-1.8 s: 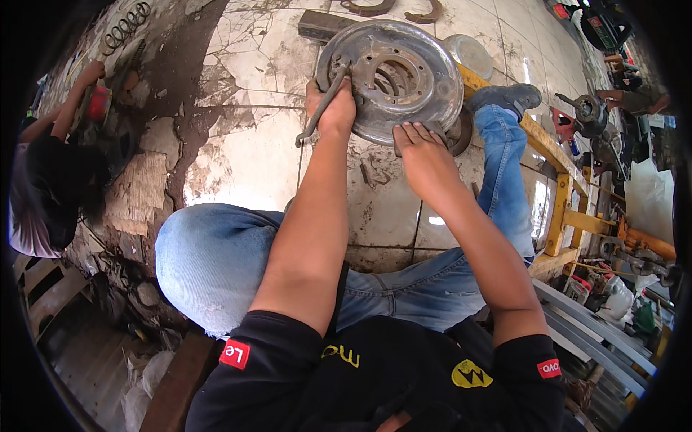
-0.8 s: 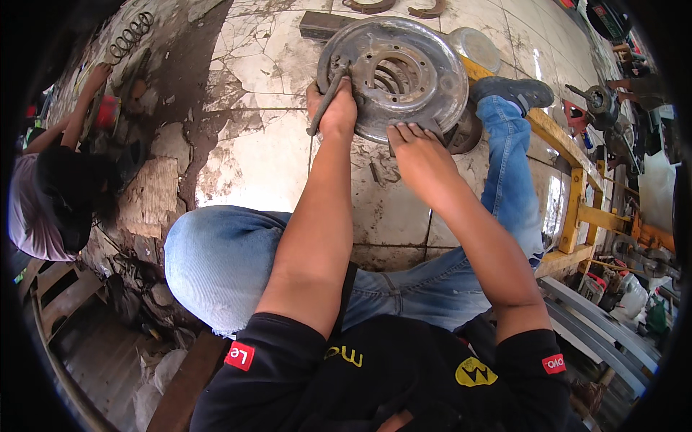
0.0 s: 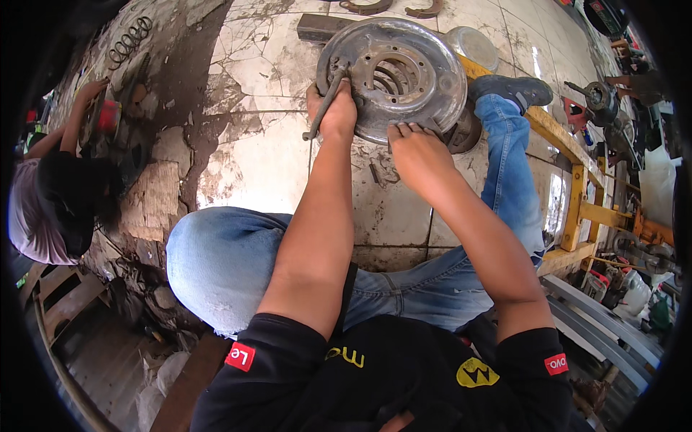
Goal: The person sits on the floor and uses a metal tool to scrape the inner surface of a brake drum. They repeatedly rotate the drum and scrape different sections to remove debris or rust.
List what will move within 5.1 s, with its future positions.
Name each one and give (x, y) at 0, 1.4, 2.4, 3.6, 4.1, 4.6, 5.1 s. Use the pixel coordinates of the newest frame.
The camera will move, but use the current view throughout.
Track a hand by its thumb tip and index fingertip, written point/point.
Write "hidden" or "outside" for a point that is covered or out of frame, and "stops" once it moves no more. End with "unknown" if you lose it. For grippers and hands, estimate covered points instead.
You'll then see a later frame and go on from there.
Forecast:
brown piece of sandpaper: (394, 145) (393, 145) (406, 139) (408, 144) (409, 143) (410, 143) (408, 150)
right hand: (405, 147)/(399, 129) (406, 147)/(397, 124) (418, 147)/(408, 124) (422, 150)/(410, 125) unknown

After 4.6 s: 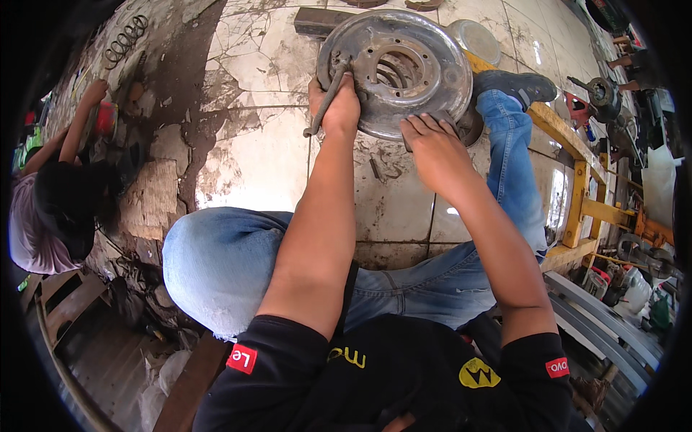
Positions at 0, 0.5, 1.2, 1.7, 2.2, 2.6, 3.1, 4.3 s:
brown piece of sandpaper: (409, 140) (407, 148) (397, 142) (393, 148) (392, 149) (397, 139) (460, 112) (394, 166)
right hand: (425, 147)/(407, 123) (417, 148)/(405, 127) (409, 149)/(397, 123) (406, 154)/(391, 126) (404, 156)/(385, 128) (412, 151)/(396, 123) (458, 131)/(459, 103) (443, 150)/(442, 153)

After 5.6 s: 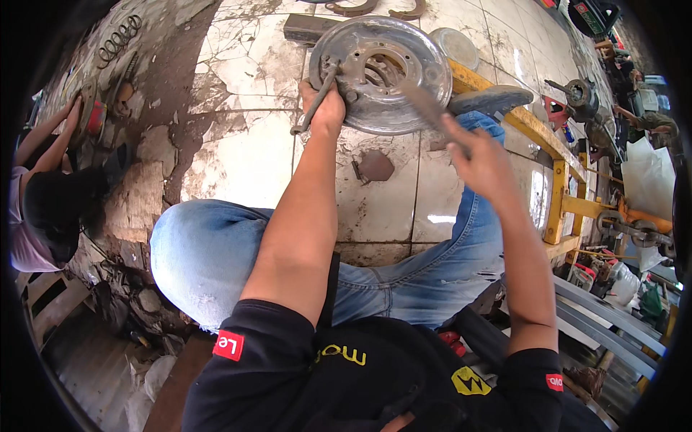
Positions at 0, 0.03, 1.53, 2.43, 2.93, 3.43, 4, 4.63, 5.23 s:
brown piece of sandpaper: (375, 165) (375, 165) (375, 165) (375, 165) (380, 165) (382, 154) (385, 130) (391, 124) (393, 120)
wire brush: (435, 116) (446, 113) (477, 94) (417, 143) (404, 181) stops
left hand: (331, 75)/(317, 82) (331, 75)/(317, 83) (325, 77)/(313, 80) (318, 81)/(308, 83) (315, 84)/(307, 85) (327, 78)/(313, 88) (343, 80)/(322, 85) stops
right hand: (450, 145)/(442, 114) (457, 142)/(450, 111) (472, 124)/(482, 94) (404, 163)/(417, 163) (380, 156)/(382, 161) (447, 127)/(443, 101) (397, 149)/(394, 120) (400, 136)/(394, 116) (403, 130)/(401, 115)

